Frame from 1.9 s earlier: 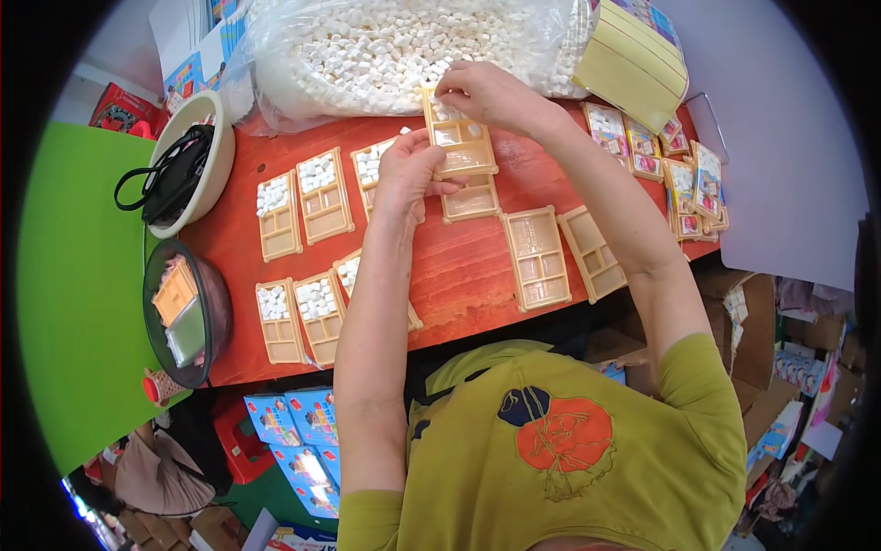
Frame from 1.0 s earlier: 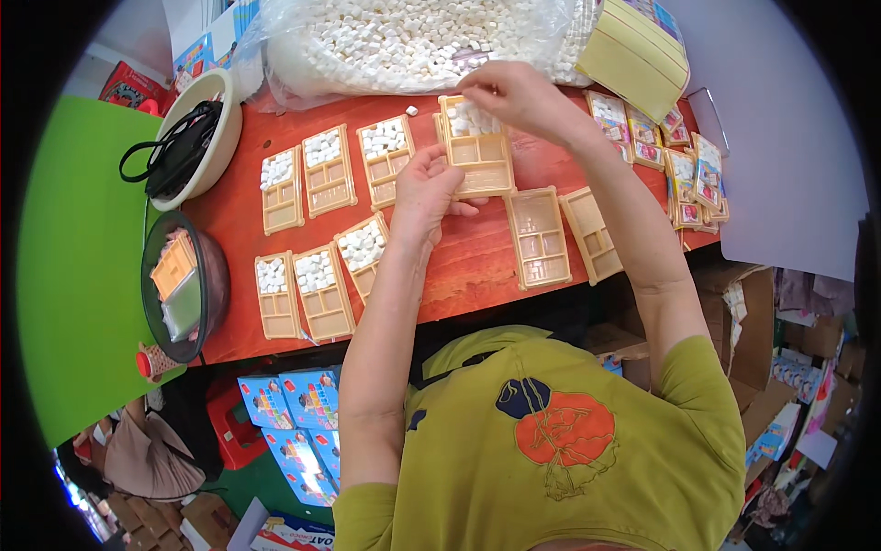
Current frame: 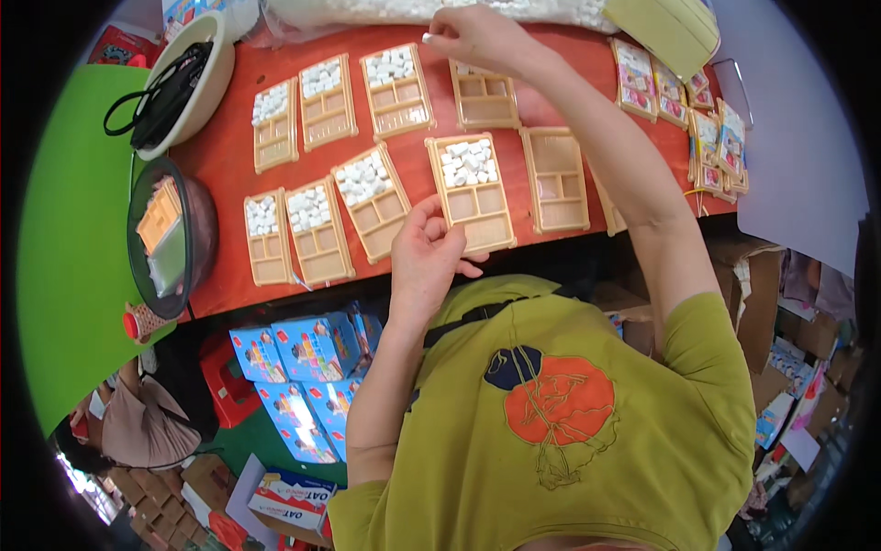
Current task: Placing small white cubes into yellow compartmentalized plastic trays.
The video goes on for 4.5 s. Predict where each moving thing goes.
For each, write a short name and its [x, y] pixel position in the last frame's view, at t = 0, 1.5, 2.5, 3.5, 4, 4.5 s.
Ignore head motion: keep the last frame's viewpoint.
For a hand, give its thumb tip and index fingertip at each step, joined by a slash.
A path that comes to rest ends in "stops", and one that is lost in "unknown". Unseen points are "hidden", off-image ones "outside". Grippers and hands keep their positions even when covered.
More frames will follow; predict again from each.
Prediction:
yellow compartment tray: [556, 179] [555, 156] [442, 12] [492, 5] outside [483, 2]
left hand: [464, 222]/[456, 198] [531, 173]/[493, 130] [442, 25]/[441, 22] [482, 8]/[474, 5] [471, 10]/[467, 7] [472, 15]/[468, 11]
right hand: [433, 44]/[438, 37] [551, 102]/[555, 97] outside outside outside outside

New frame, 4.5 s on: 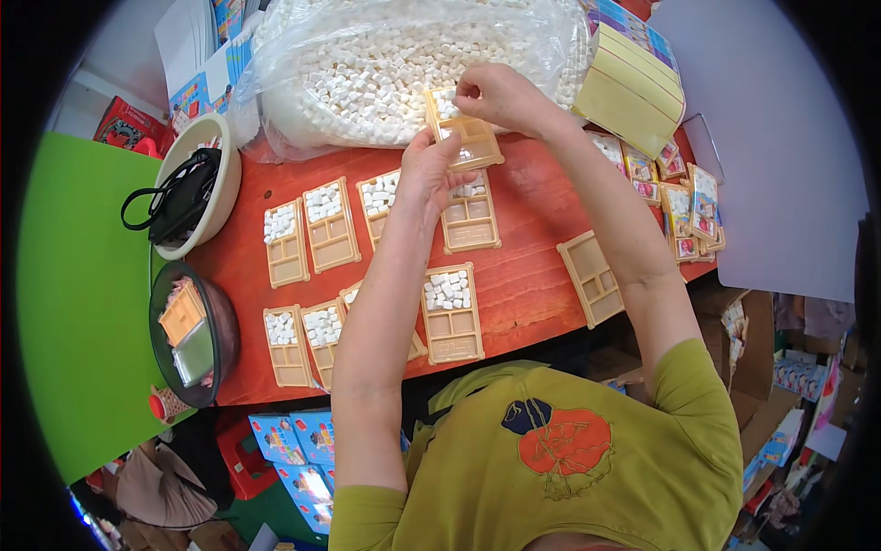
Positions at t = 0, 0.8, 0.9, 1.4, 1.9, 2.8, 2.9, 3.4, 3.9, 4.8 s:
yellow compartment tray: [464, 128] [434, 141] [432, 144] [449, 149] [491, 161] [544, 183] [542, 184] [547, 193] stops
yellow compartment tray: [593, 277] [593, 277] [593, 277] [593, 277] [593, 277] [593, 277] [593, 277] [580, 281] [510, 229] [419, 143]
left hand: [456, 131]/[453, 124] [430, 146]/[427, 140] [427, 150]/[424, 142] [441, 153]/[441, 145] [482, 163]/[477, 152] [545, 191]/[537, 194] [532, 198]/[513, 196] [577, 333]/[584, 314] [509, 275]/[512, 237] [409, 156]/[412, 144]
right hand: [460, 100]/[465, 98] [480, 86]/[477, 85] [472, 94]/[471, 94] [456, 94]/[453, 93] [482, 124]/[484, 115] [545, 144]/[542, 139] [544, 143]/[539, 135] [567, 144]/[552, 117] [509, 186]/[499, 185] [432, 97]/[428, 81]

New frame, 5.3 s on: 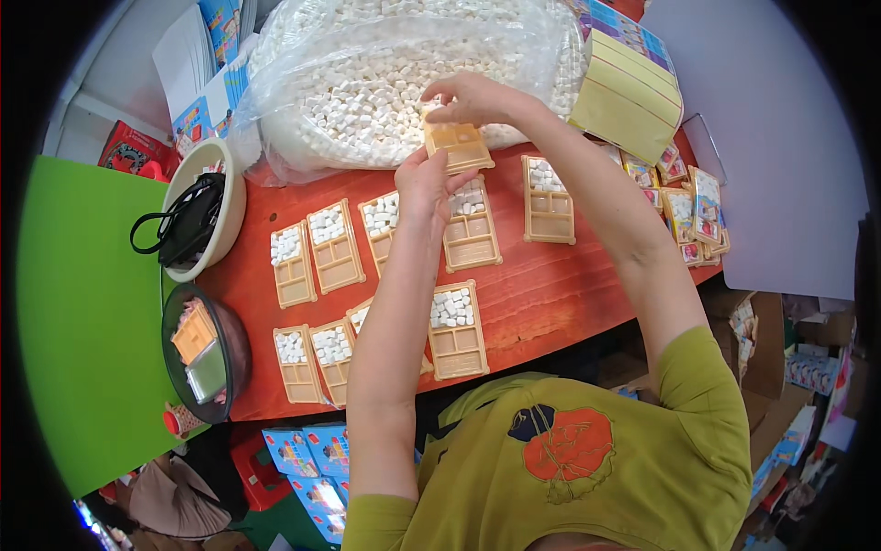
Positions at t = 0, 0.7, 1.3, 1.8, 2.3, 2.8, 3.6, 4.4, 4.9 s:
yellow compartment tray: [457, 136] [431, 143] [444, 139] [450, 142] [459, 143] [457, 149] [477, 176] [553, 293] [565, 304]
left hand: [444, 148]/[450, 140] [419, 162]/[418, 152] [429, 155]/[431, 144] [434, 158]/[436, 146] [441, 160]/[440, 147] [440, 163]/[442, 150] [462, 192]/[464, 175] [538, 310]/[539, 289] [554, 319]/[551, 302]
right hand: [432, 117]/[427, 101] [449, 105]/[443, 94] [453, 83]/[448, 82] [463, 94]/[445, 91] [449, 87]/[450, 87] [459, 119]/[460, 114] [467, 150]/[466, 145] [574, 303]/[578, 292] [587, 276]/[589, 259]

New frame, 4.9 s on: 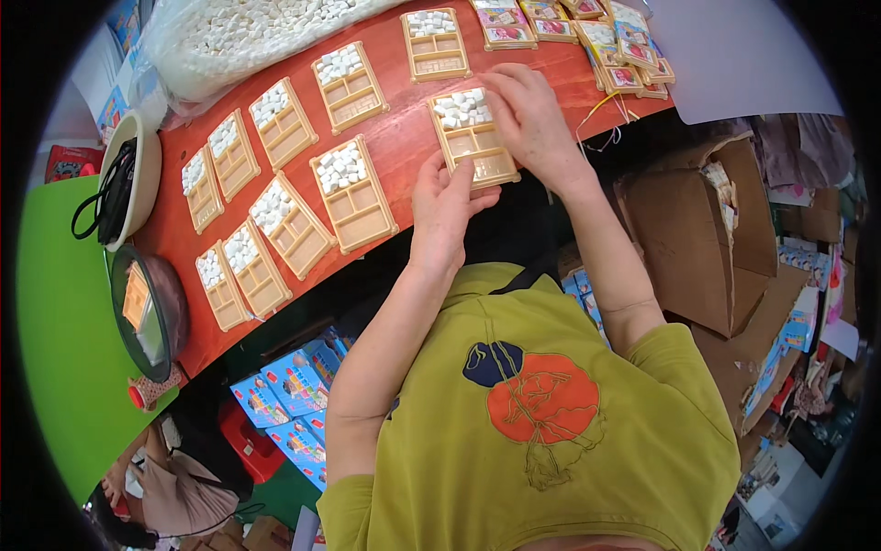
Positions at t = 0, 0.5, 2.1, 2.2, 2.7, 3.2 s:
left hand: [463, 156]/[461, 145] [473, 181]/[462, 183] [468, 174]/[438, 139] [457, 176]/[425, 141] [405, 183]/[358, 150] [409, 186]/[363, 148]
right hand: [489, 99]/[486, 82] [443, 146]/[437, 109] [473, 143]/[452, 110] [474, 143]/[453, 109] [468, 137]/[451, 104] [420, 60]/[421, 28]

